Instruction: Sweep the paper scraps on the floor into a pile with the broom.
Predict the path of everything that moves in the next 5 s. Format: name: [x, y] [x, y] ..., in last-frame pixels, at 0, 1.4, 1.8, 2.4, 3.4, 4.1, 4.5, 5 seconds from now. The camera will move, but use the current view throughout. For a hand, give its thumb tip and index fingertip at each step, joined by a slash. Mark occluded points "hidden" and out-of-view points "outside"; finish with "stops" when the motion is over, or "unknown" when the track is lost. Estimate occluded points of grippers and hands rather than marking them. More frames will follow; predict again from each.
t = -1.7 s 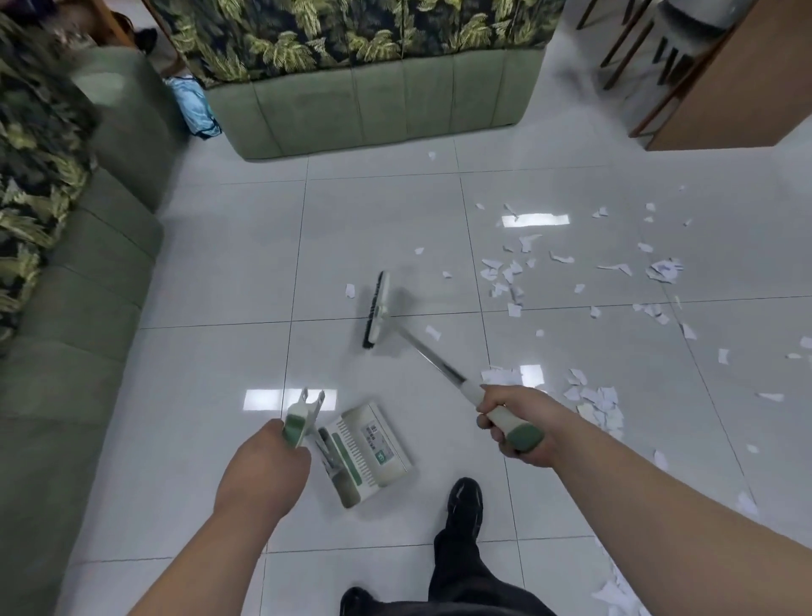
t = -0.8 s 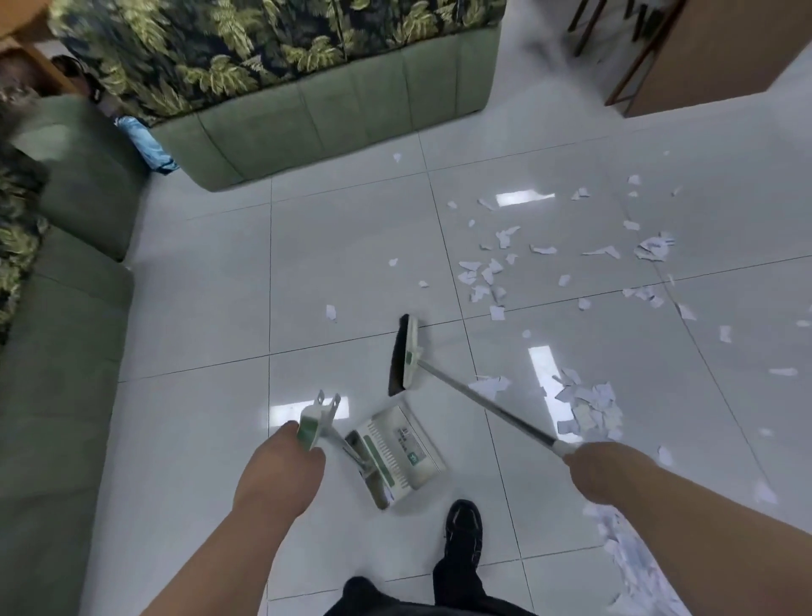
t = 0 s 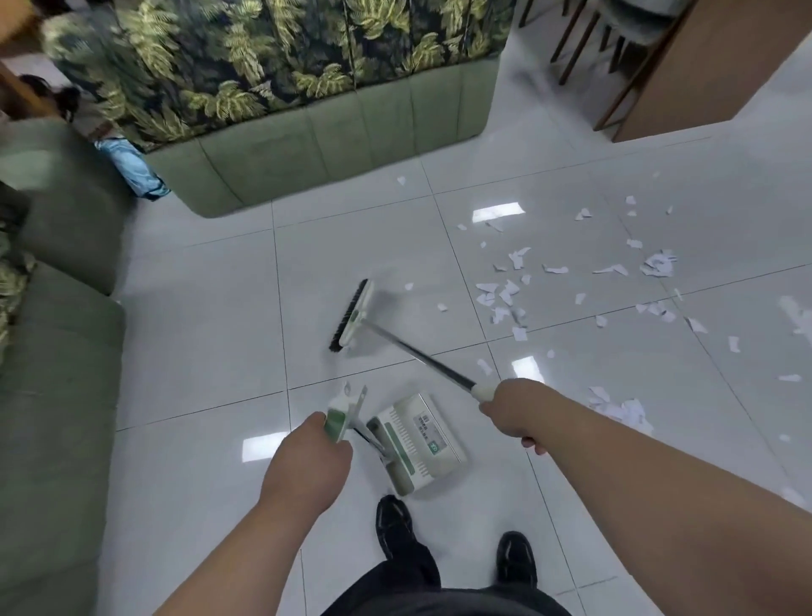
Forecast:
broom with metal pole and green-tipped grip: [406, 348] hidden [748, 470] [498, 287] [601, 293] [530, 164] [519, 147] [637, 191]
white and green long-handled dustpan: [409, 443] [592, 507] [634, 505] [473, 331] [455, 263] [463, 200] [491, 162] [555, 148]
left hand: [330, 442]/[333, 447] [510, 448]/[515, 454] [538, 445]/[539, 448] [406, 313]/[404, 317] [420, 239]/[418, 241] [427, 182]/[424, 185] [449, 146]/[447, 147] [515, 121]/[515, 123]

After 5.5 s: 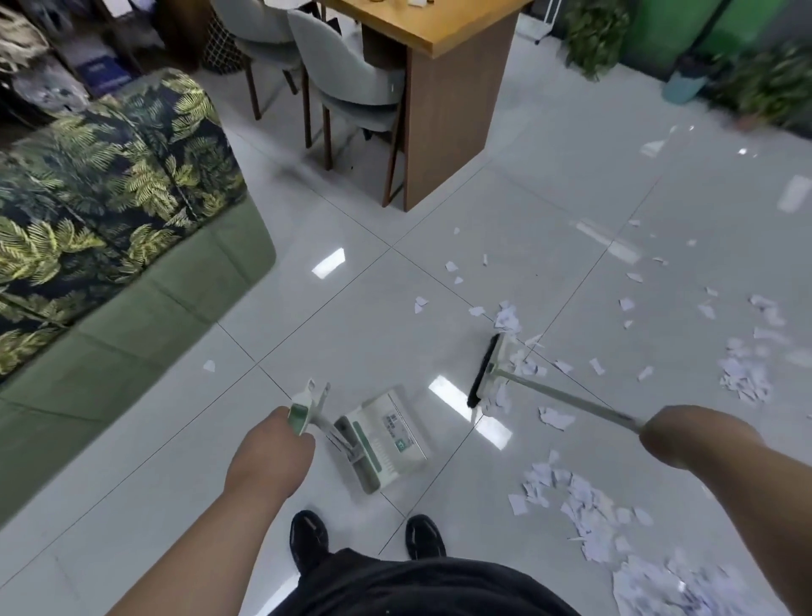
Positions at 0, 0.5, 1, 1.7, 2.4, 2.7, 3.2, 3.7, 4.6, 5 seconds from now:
broom with metal pole and green-tipped grip: [548, 391] [299, 336] [143, 376] [339, 361] [418, 265] [462, 292] [601, 328] [635, 290] [483, 181] [511, 226]
white and green long-handled dustpan: [374, 441] [218, 442] [70, 464] [162, 431] [364, 333] [407, 315] [488, 318] [532, 299] [442, 189] [452, 179]
white paper scraps: [622, 540] [448, 475] [448, 475] [448, 475] [448, 475] [539, 302] [652, 429] [695, 428] stops
left hand: [294, 435]/[297, 433] [133, 458]/[131, 463] [0, 498]/outside [100, 433]/[101, 435] [284, 331]/[283, 334] [346, 312]/[345, 312] [431, 284]/[428, 287] [468, 255]/[470, 256] [409, 184]/[407, 180] [426, 171]/[424, 169]
right hand: [663, 437]/[670, 451] [384, 372]/[389, 373] [230, 405]/[228, 411] [407, 404]/[415, 388] [478, 321]/[475, 326] [535, 352]/[518, 339] [694, 416]/[666, 419] [702, 365]/[701, 377] [504, 234]/[495, 229] [552, 288]/[541, 287]

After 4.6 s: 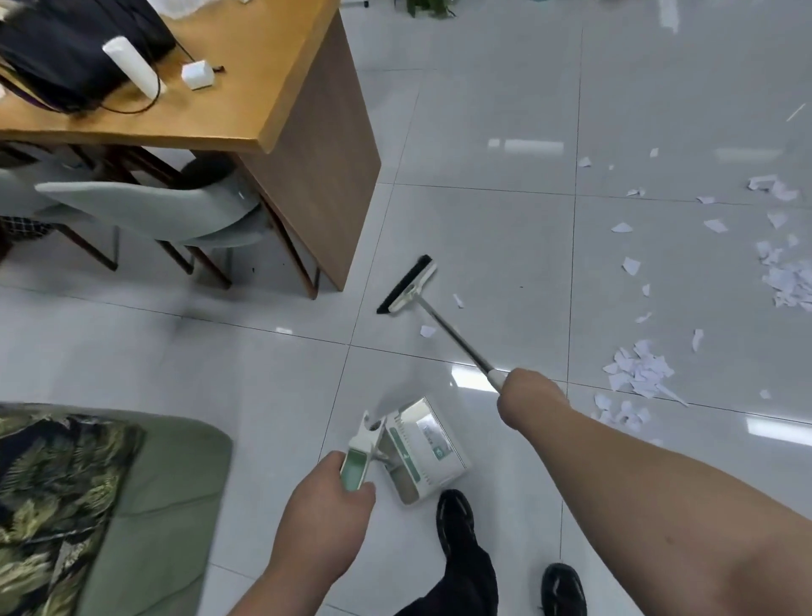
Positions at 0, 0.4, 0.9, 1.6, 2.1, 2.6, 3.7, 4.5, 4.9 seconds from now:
broom with metal pole and green-tipped grip: [444, 325] [522, 378] [805, 489] outside outside outside outside outside outside
white and green long-handled dustpan: [414, 451] [421, 433] [582, 524] outside outside outside [692, 349] outside outside
white paper scraps: [641, 375] [641, 375] outside outside outside outside outside outside outside
left hand: [359, 482]/[352, 491] [373, 444]/[369, 453] [502, 494]/[496, 506] [651, 576]/[644, 582] [772, 527]/[759, 529] [810, 409]/[805, 407] [639, 283]/[629, 280] outside outside
right hand: [524, 406]/[503, 395] [663, 499]/[633, 483] outside outside outside outside outside outside outside

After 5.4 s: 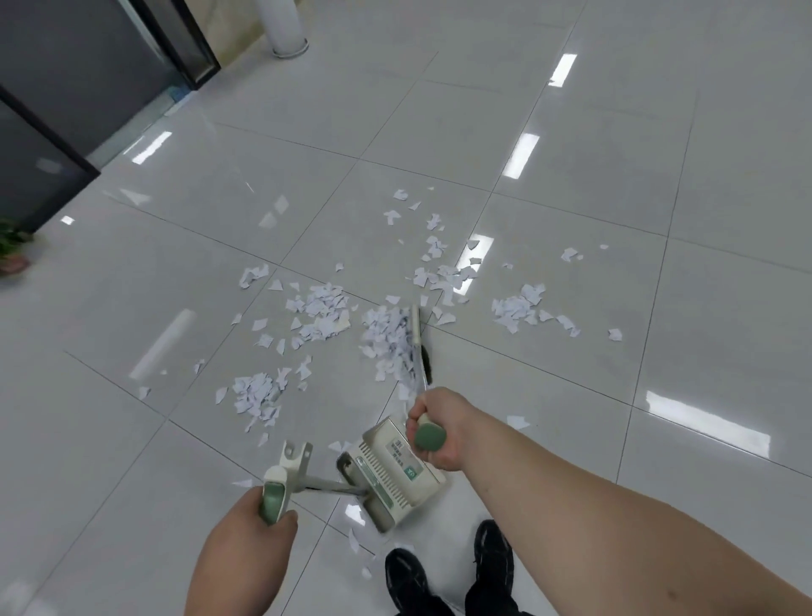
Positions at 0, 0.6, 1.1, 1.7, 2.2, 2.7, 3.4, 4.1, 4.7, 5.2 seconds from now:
broom with metal pole and green-tipped grip: [421, 375] [440, 404] [424, 480] [428, 341] [684, 277] [573, 235] [540, 192] [645, 155] [514, 151] [448, 144]
white and green long-handled dustpan: [383, 474] [303, 470] [294, 482] [331, 433] [512, 312] [529, 283] [440, 237] [512, 183] [492, 173] [435, 209]
white paper scraps: [381, 337] [323, 331] [323, 331] [323, 331] [323, 331] [428, 222] [334, 306] [334, 306] [362, 266] [339, 275]
left hand: [287, 516]/[286, 519] [237, 486]/[228, 497] [215, 491]/[205, 503] [270, 444]/[263, 453] [446, 313]/[449, 318] [452, 284]/[453, 289] [399, 240]/[397, 243] [461, 187]/[458, 190] [442, 188]/[441, 191] [397, 227]/[396, 232]
right hand: [415, 425]/[409, 414] [431, 468]/[426, 450] [374, 516]/[368, 501] [433, 389]/[432, 375] [655, 318]/[648, 311] [551, 275]/[545, 272] [555, 232]/[551, 224] [635, 196]/[628, 194] [523, 187]/[511, 189] [492, 156]/[482, 157]

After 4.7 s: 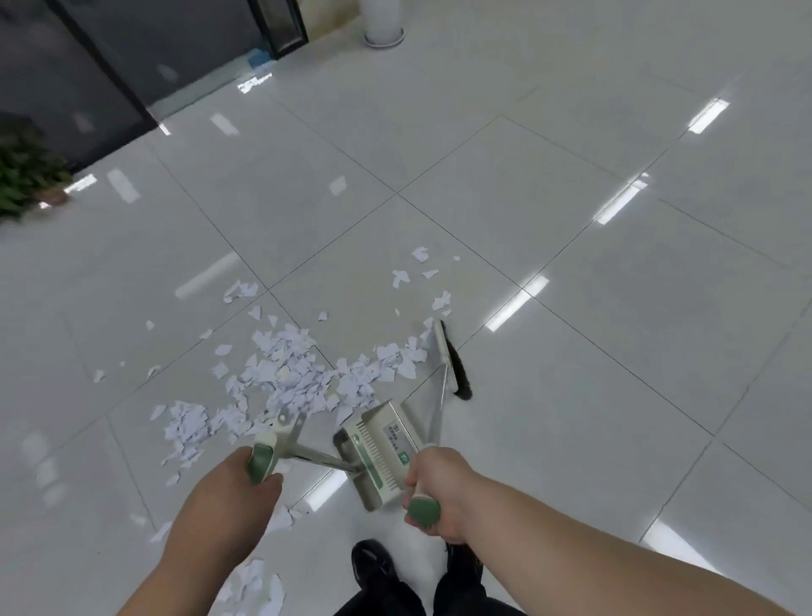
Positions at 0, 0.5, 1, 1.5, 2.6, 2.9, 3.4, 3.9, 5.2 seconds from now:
broom with metal pole and green-tipped grip: [440, 406] [323, 393] [381, 340] [234, 375] [441, 194] [403, 196] [261, 278] [164, 445] [131, 556]
white and green long-handled dustpan: [374, 455] [263, 488] [217, 462] [171, 472] [332, 286] [349, 271] [291, 337] [236, 584] [230, 608]
white paper scraps: [292, 378] [257, 385] [257, 385] [223, 384] [270, 307] [270, 307] [236, 332] [139, 449] [112, 435]
left hand: [270, 477]/[263, 485] [184, 513]/[172, 529] [145, 490]/[138, 502] [109, 481]/[101, 493] [275, 308]/[276, 311] [281, 303]/[284, 306] [242, 427]/[246, 428] outside outside
right hand: [415, 488]/[405, 471] [366, 449]/[359, 437] [380, 390]/[380, 382] [255, 423]/[253, 415] [456, 223]/[451, 220] [404, 237]/[400, 235] [289, 296]/[285, 297] [246, 449]/[234, 452] [155, 472]/[164, 472]

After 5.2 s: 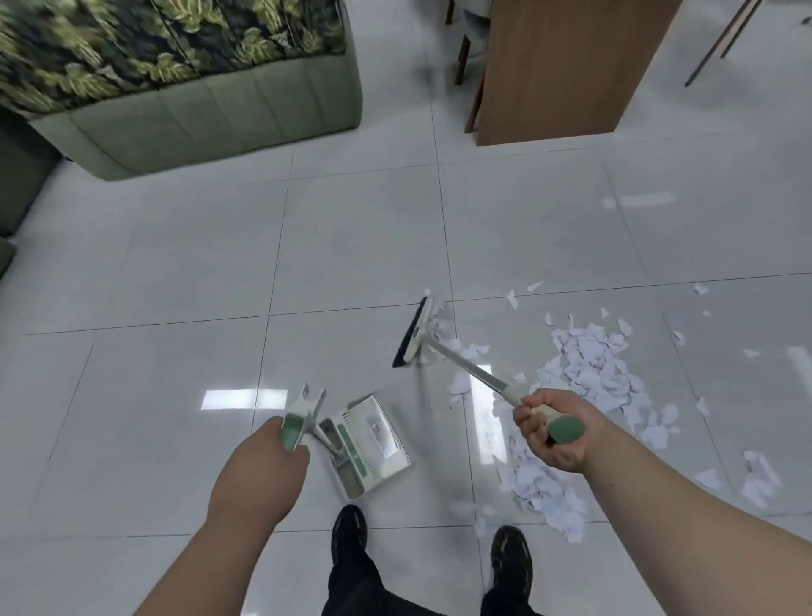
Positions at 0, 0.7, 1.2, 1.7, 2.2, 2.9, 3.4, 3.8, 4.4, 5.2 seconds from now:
broom with metal pole and green-tipped grip: [463, 363] [568, 482] outside outside outside outside outside outside [781, 585] [667, 442]
white and green long-handled dustpan: [359, 446] outside outside outside outside outside outside outside outside [637, 598]
white paper scraps: [584, 387] [624, 514] outside outside outside outside outside outside outside [797, 432]
left hand: [291, 446]/[296, 448] outside/[349, 615] outside outside outside outside outside outside outside outside
right hand: [521, 408]/[518, 410] [659, 545]/[640, 525] outside outside outside outside outside outside outside [757, 510]/[717, 487]

